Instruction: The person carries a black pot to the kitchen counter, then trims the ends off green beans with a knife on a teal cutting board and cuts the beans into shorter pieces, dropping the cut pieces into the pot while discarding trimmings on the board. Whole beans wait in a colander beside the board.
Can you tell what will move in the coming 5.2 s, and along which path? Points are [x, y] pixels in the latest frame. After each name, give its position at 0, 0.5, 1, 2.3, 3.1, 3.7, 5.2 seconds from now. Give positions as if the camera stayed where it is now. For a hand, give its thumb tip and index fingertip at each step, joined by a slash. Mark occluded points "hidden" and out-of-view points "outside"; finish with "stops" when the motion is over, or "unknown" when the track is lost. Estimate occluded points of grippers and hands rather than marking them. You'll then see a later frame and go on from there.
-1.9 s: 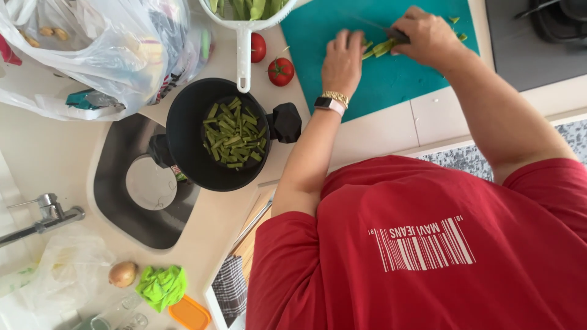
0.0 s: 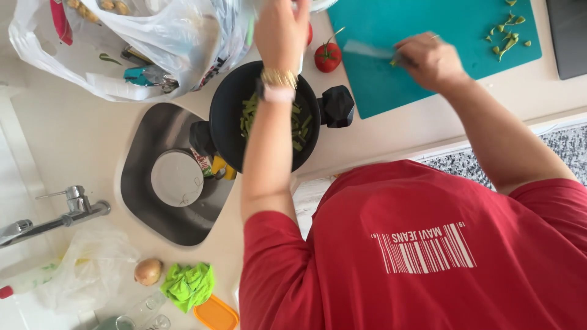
black-handled kitchen knife: [387, 55] [382, 59] [313, 79] [514, 33] [508, 45] [520, 28] hidden
flat green bean: hidden hidden hidden [476, 56] [469, 58] [419, 50] [398, 61]
right hand: [403, 53]/[407, 52] [382, 77]/[383, 70] [306, 101]/[301, 78] [523, 22]/[517, 60] [500, 71]/[493, 65] [522, 41]/[531, 42] [425, 76]/[416, 57]

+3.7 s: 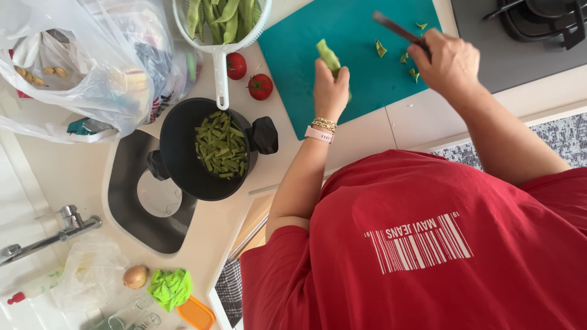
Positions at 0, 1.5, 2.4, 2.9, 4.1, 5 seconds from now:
black-handled kitchen knife: [410, 37] hidden [398, 103] [380, 62] [344, 76] [331, 81]
flat green bean: [332, 62] [319, 72] [336, 81] [344, 49] [336, 57] [334, 55]
left hand: [340, 64]/[331, 60] [316, 63]/[317, 63] [334, 86]/[340, 73] [349, 53]/[339, 48] [332, 74]/[321, 64] [325, 81]/[312, 72]
right hand: [411, 49]/[424, 48] [333, 89]/[322, 73] [407, 128]/[407, 109] [392, 81]/[391, 59] [364, 95]/[354, 79] [351, 99]/[340, 84]

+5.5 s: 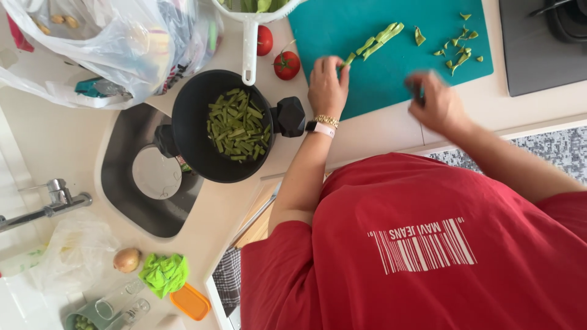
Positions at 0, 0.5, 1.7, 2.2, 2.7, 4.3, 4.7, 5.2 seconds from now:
black-handled kitchen knife: [417, 88] [366, 35] [252, 77] [351, 61] [364, 55] [416, 38] [437, 53] [448, 54]
flat green bean: [370, 46] [370, 51] [232, 109] hidden hidden hidden hidden hidden
flat green bean: hidden hidden hidden hidden hidden hidden [379, 58] [404, 72]
left hand: [347, 65]/[338, 64] [366, 59]/[361, 51] [230, 108]/[218, 96] [357, 95]/[359, 86] [350, 103]/[349, 97] unknown
right hand: [410, 97]/[407, 75] [377, 49]/[377, 35] [260, 94]/[250, 80] [367, 63]/[355, 53] [376, 62]/[382, 54] [412, 59]/[406, 56] [426, 97]/[426, 79] [445, 88]/[439, 85]

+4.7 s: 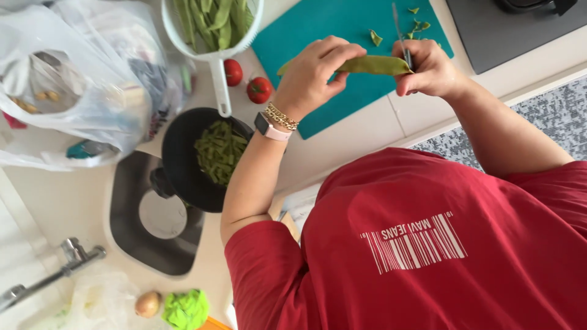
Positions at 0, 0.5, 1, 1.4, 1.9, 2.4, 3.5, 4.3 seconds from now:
black-handled kitchen knife: [404, 46] [415, 43] [403, 39] [406, 58] [398, 74] [396, 67] [429, 36] [370, 50]
flat green bean: [349, 64] [376, 70] [362, 72] [359, 63] [363, 65] [357, 59] [358, 39] [334, 71]
left hand: [343, 72]/[359, 50] [378, 79]/[388, 57] [369, 74]/[358, 58] [350, 52]/[349, 50] [356, 52]/[353, 55] [352, 44]/[343, 50] [351, 54]/[355, 42] [320, 56]/[287, 39]
right hand: [402, 89]/[399, 72] [420, 76]/[415, 73] [401, 72]/[423, 50] [410, 100]/[416, 62] [397, 98]/[412, 78] [389, 85]/[413, 75] [414, 26]/[418, 46] [383, 67]/[380, 44]

